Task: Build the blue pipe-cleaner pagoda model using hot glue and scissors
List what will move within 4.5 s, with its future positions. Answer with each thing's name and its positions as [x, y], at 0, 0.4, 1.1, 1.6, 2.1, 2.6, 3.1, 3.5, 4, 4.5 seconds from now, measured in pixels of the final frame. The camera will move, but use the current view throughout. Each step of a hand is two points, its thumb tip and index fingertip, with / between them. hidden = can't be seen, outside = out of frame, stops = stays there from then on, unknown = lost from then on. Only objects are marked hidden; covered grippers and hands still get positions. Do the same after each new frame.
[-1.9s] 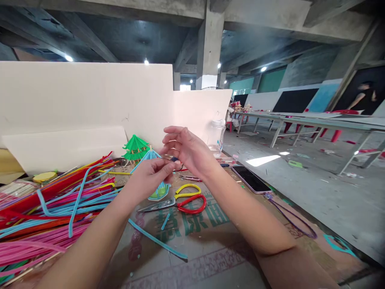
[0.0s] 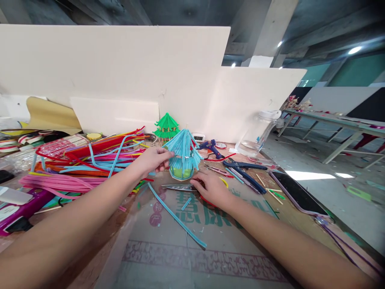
left hand: [178, 153]/[170, 160] [177, 158]/[170, 163] [183, 155]/[174, 162] [173, 168]/[166, 173] [167, 155]/[162, 164] [171, 163]/[166, 169] [175, 152]/[174, 151] [176, 156]/[178, 151] [169, 152]/[169, 152] [156, 157]/[155, 163]

